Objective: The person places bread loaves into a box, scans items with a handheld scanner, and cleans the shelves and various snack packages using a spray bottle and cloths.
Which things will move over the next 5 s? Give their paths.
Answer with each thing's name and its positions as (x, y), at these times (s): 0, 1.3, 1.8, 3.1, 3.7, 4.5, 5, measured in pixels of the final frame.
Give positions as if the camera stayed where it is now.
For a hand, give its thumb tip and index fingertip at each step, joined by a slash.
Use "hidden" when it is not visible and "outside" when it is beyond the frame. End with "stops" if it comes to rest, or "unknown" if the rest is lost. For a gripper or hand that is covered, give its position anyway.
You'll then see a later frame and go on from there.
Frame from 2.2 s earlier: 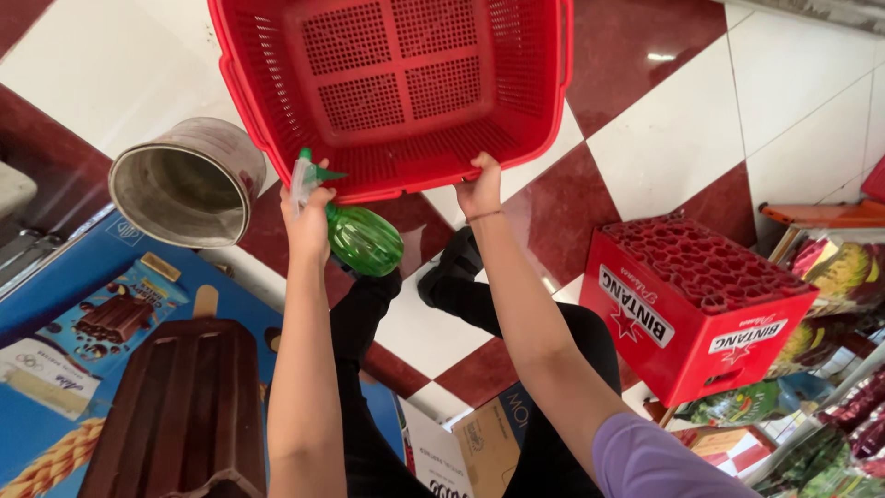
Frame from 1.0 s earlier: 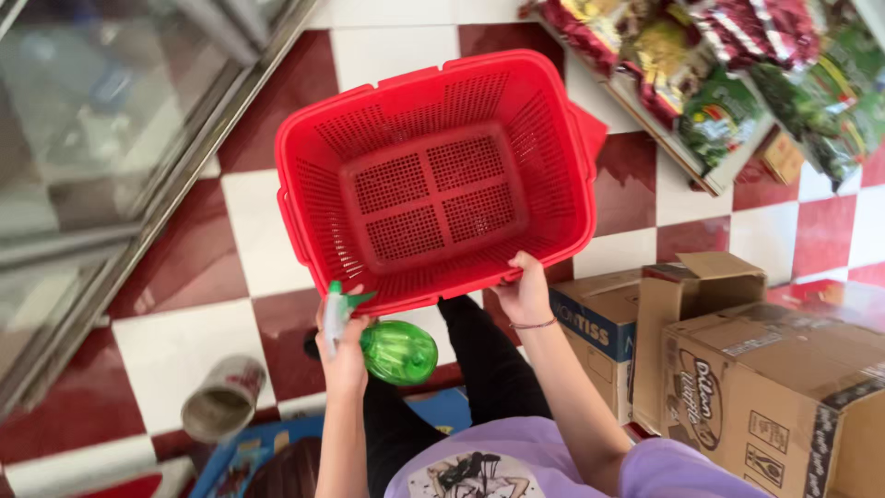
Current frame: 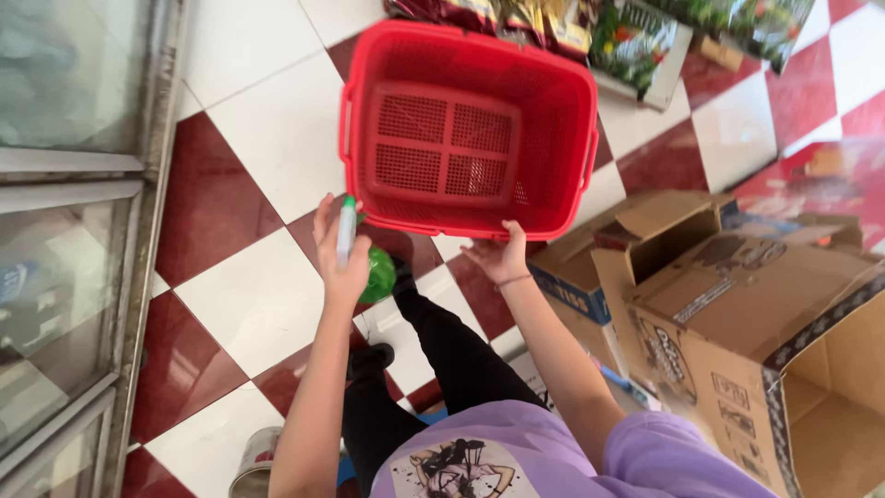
green spray bottle: (366, 266) outside hidden hidden hidden hidden hidden
right hand: (503, 224)/(487, 220) outside unknown

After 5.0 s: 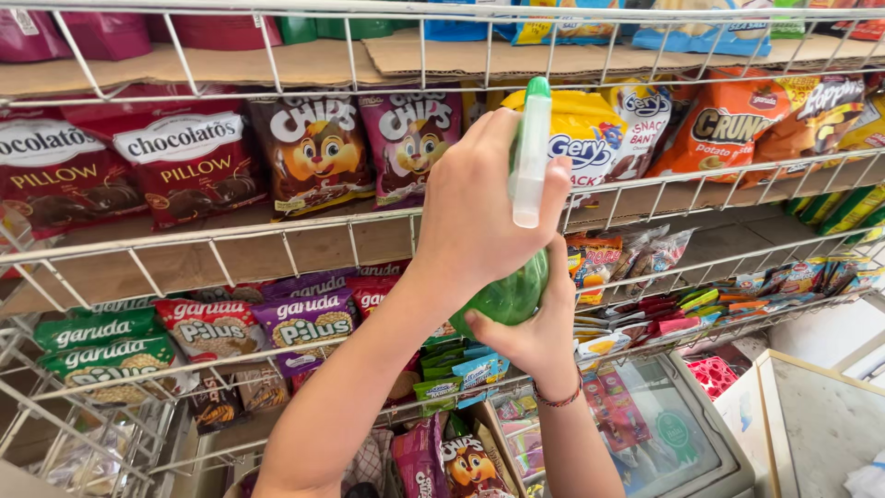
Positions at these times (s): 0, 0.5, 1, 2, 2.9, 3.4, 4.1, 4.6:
green spray bottle: (509, 256) (354, 282) outside outside outside outside outside outside
olive green cloth: outside outside outside outside outside outside outside (430, 475)
left hand: (561, 162)/(529, 150) (364, 163)/(343, 166) outside (314, 429)/(299, 418) (376, 454)/(357, 471) (243, 483)/(232, 488) outside outside
right hand: (466, 311)/(521, 223) (346, 347)/(385, 233) (79, 467)/(107, 297) outside/(346, 466) outside outside outside outside/(378, 463)

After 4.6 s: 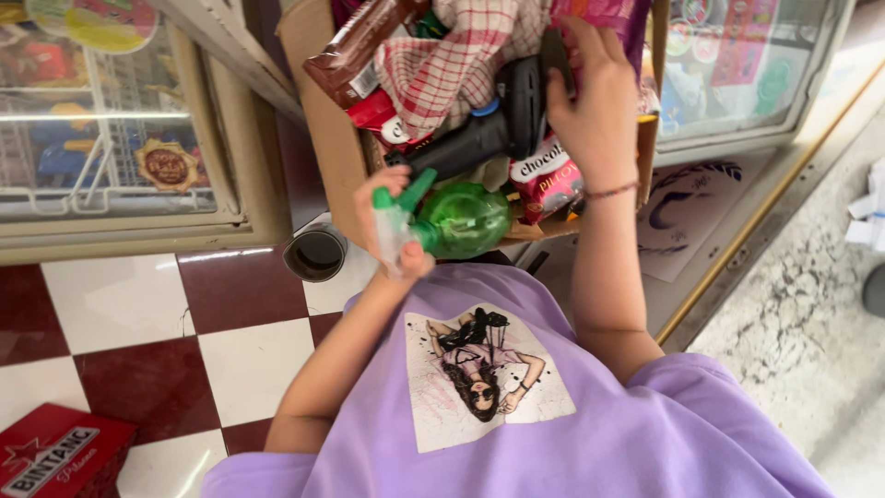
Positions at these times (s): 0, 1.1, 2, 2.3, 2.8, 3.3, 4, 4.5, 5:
green spray bottle: (449, 221) (444, 208) (431, 197) (431, 197) (431, 197) (431, 197) hidden hidden hidden
olive green cloth: (556, 58) (546, 40) (558, 60) (613, 49) outside (712, 90) hidden hidden hidden
black handheld barcode scanner: (487, 127) (487, 127) (526, 156) (525, 164) (497, 121) hidden hidden hidden hidden
left hand: (412, 248)/(394, 183) (432, 187)/(386, 142) (505, 194)/(503, 133) (507, 174)/(527, 132) (527, 148)/(539, 72) (684, 155)/(706, 46) unknown
right hand: (559, 76)/(564, 21) outside (646, 11)/(647, 1) (731, 15)/outside outside (763, 15)/outside unknown

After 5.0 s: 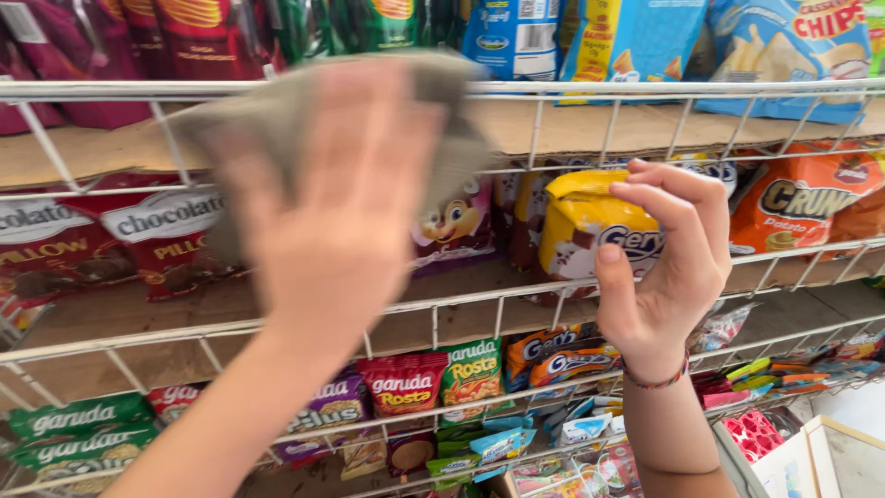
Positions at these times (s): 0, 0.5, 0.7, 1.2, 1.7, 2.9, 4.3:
olive green cloth: (339, 138) (547, 125) (503, 119) (493, 117) (701, 90) (772, 104) (420, 114)
left hand: (385, 173)/(414, 107) (589, 157)/(622, 83) (516, 165)/(553, 93) (517, 181)/(540, 84) (713, 125)/(727, 58) (854, 127)/outside (397, 143)/(462, 92)
right hand: (603, 235)/(624, 187) (641, 246)/(667, 199) (677, 264)/(699, 218) (729, 274)/(754, 242) (807, 261)/(841, 209) outside (669, 183)/(681, 145)

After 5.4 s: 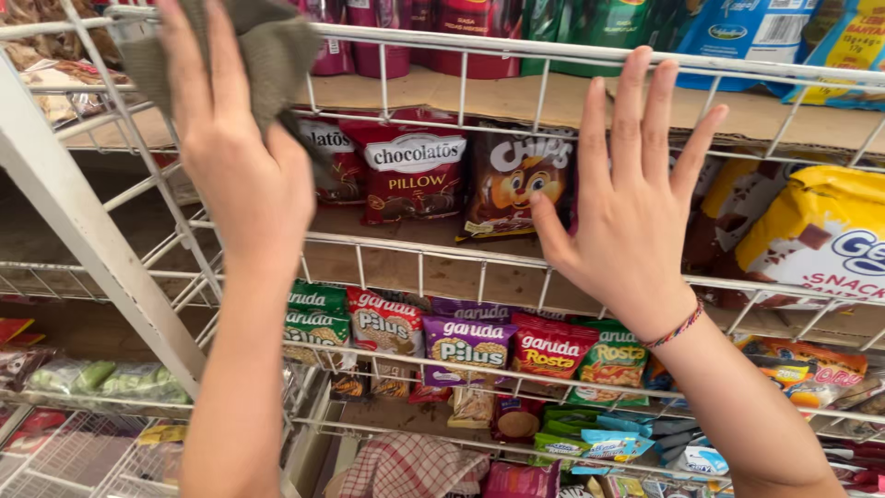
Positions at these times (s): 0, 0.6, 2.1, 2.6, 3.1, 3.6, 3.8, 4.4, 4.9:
olive green cloth: (228, 69) (280, 151) (467, 260) (622, 269) (577, 265) (405, 406) (359, 443) (428, 448) (426, 442)
left hand: (235, 115)/(214, 8) (301, 217)/(300, 136) (499, 297)/(520, 234) (665, 315)/(694, 271) (532, 273)/(555, 238) unknown
right hand: (536, 192)/(601, 79) (559, 239)/(599, 140) (706, 382)/(734, 319) (761, 393)/(789, 338) (745, 392)/(757, 339) (617, 447)/(617, 400) (537, 472)/(529, 442) outside/(475, 454) outside

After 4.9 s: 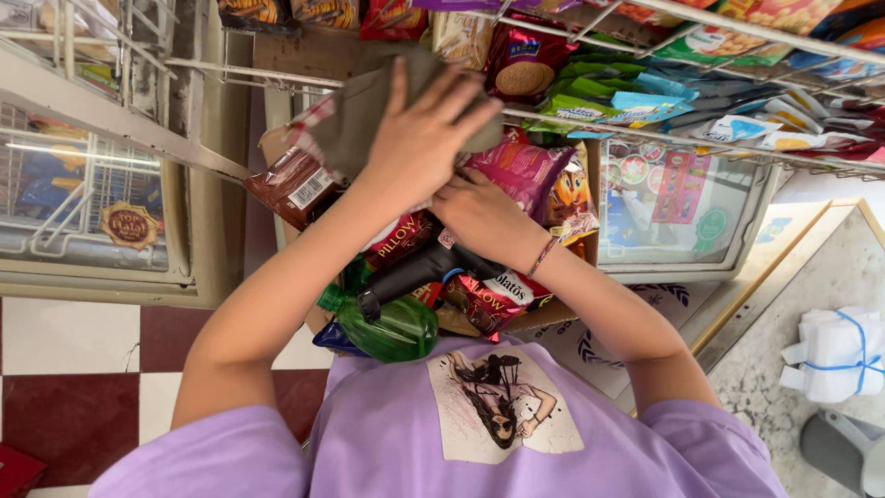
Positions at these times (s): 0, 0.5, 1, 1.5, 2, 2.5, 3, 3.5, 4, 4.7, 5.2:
olive green cloth: (394, 111) (305, 86) (243, 75) (231, 165) (396, 181) (372, 284) (372, 284) (372, 284) hidden hidden hidden
red and white checkered cloth: (325, 131) (325, 131) (325, 131) (353, 138) (561, 147) (506, 233) (536, 213) hidden hidden hidden hidden
left hand: (441, 132)/(483, 101) (336, 131)/(369, 105) (266, 123)/(289, 94) (228, 183)/(237, 129) (437, 237)/(431, 183) (472, 240)/(534, 188) (505, 340)/(560, 251) unknown
right hand: (447, 217)/(433, 199) (471, 184)/(446, 149) (457, 160)/(435, 101) (407, 158)/(382, 122) (596, 158)/(646, 108) (538, 247)/(554, 204) (563, 224)/(578, 202) unknown

